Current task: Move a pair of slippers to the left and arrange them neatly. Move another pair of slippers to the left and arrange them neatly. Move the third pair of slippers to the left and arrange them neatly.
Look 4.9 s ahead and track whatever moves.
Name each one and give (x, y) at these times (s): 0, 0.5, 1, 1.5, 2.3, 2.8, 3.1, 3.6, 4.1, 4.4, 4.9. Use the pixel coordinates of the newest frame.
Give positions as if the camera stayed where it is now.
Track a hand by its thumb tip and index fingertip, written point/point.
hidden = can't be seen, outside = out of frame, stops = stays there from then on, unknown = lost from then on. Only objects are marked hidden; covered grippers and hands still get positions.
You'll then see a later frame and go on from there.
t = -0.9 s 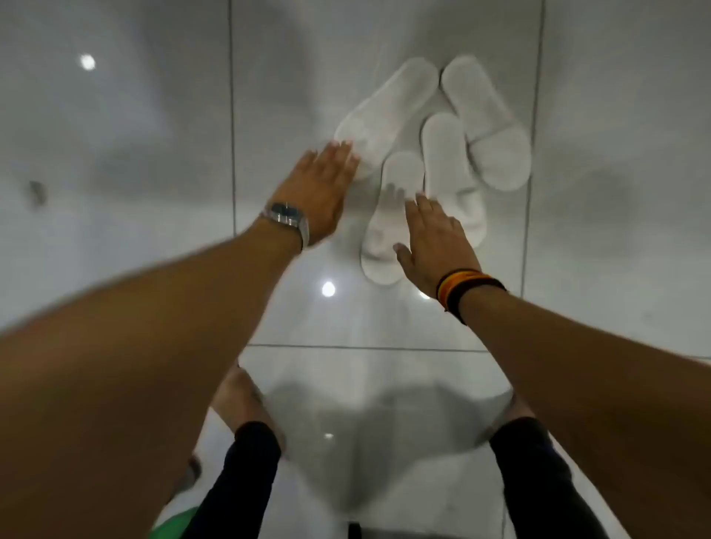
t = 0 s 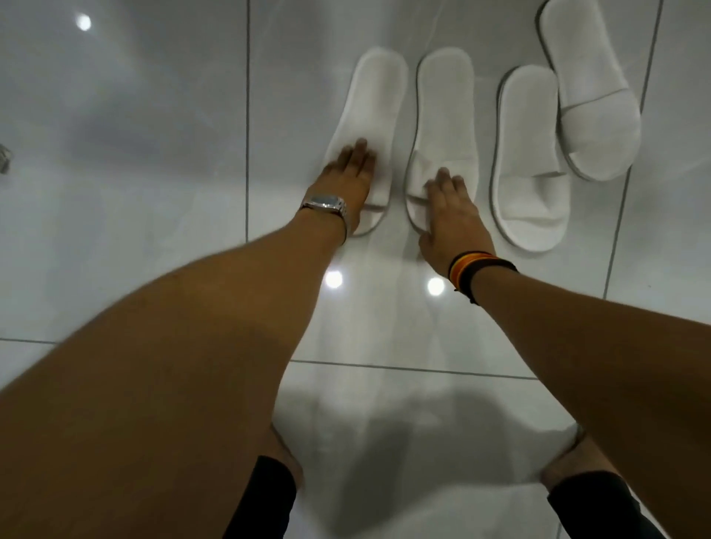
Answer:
white slipper: (367, 136) (270, 144) (261, 146) (261, 146) (261, 146) (230, 141) (147, 126) (121, 112) (144, 111) hidden hidden
white slipper: (443, 138) (336, 134) (330, 137) (330, 137) (330, 137) (299, 133) (223, 120) (207, 109) (219, 137) (219, 137) hidden
white slipper: (530, 158) (530, 158) (530, 158) (532, 140) (552, 128) (552, 128) (552, 128) (552, 128) (552, 128) (558, 107) (660, 117)
white slipper: (590, 89) (590, 89) (590, 89) (608, 107) (613, 159) (613, 159) (613, 159) (613, 159) (613, 159) (642, 117) outside
left hand: (342, 203)/(364, 145) (267, 213)/(274, 152) (355, 225)/(368, 172) (522, 221)/(540, 164) (457, 185)/(489, 118) (246, 215)/(230, 186) (172, 200)/(160, 169) (153, 184)/(136, 152) (388, 199)/(378, 154) (581, 198)/(569, 158) (697, 213)/(676, 175)
right hand: (428, 235)/(429, 183) (336, 226)/(332, 173) (432, 187)/(437, 134) (591, 179)/(603, 141) (563, 205)/(569, 152) (299, 228)/(290, 185) (224, 216)/(219, 174) (213, 206)/(205, 162) (484, 191)/(496, 138) (603, 203)/(620, 168) outside

